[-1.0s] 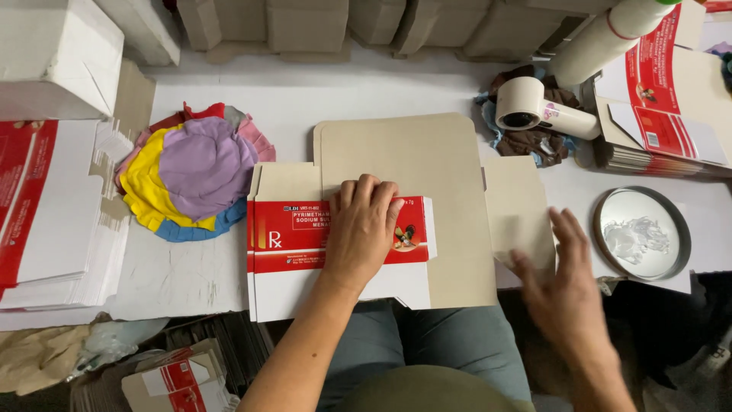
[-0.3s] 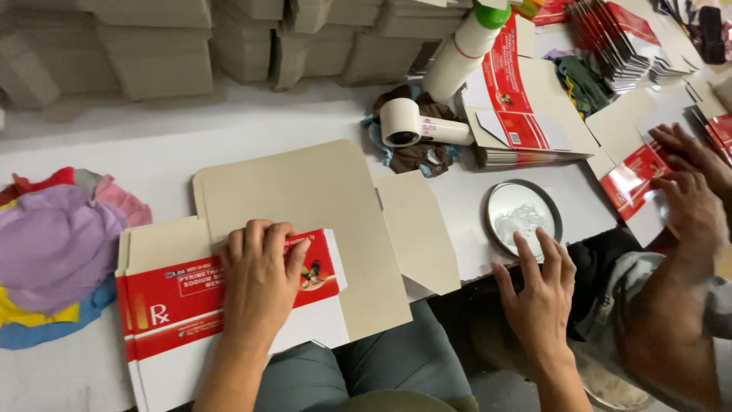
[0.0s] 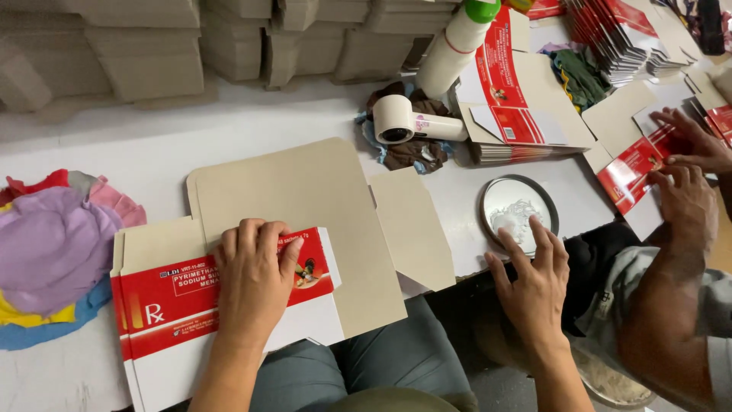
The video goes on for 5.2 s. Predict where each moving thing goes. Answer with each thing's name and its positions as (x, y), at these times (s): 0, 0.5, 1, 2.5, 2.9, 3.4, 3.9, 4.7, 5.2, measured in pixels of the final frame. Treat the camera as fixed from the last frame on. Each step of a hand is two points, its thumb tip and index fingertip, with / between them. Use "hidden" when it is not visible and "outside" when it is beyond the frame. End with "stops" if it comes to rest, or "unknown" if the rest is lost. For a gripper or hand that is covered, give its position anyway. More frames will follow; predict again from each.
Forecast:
right hand: (491, 258)/(505, 231) (487, 255)/(502, 232) (450, 260)/(462, 240) (348, 256)/(320, 235) (359, 292)/(332, 275) (389, 290)/(373, 274) (389, 292)/(391, 246) (397, 292)/(401, 252) (436, 256)/(467, 214)

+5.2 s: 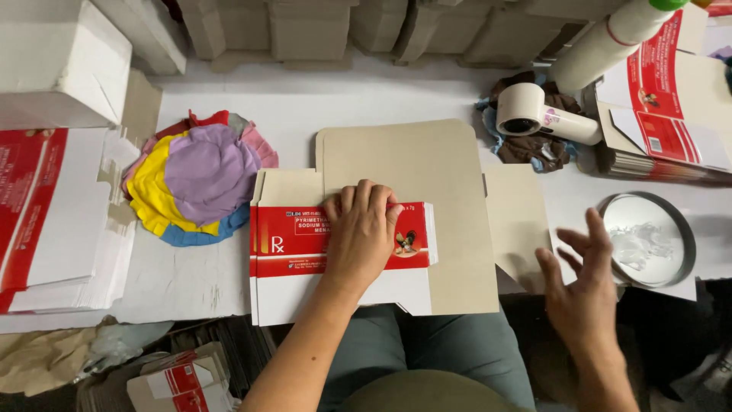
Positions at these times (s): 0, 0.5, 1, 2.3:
red and white printed carton blank: (400, 225) (387, 227) stops
left hand: (401, 207)/(390, 203) (402, 210)/(391, 205) (412, 218)/(392, 200) (434, 258)/(421, 198)
right hand: (541, 253)/(590, 213) (450, 247)/(449, 202) (434, 242)/(442, 196) unknown

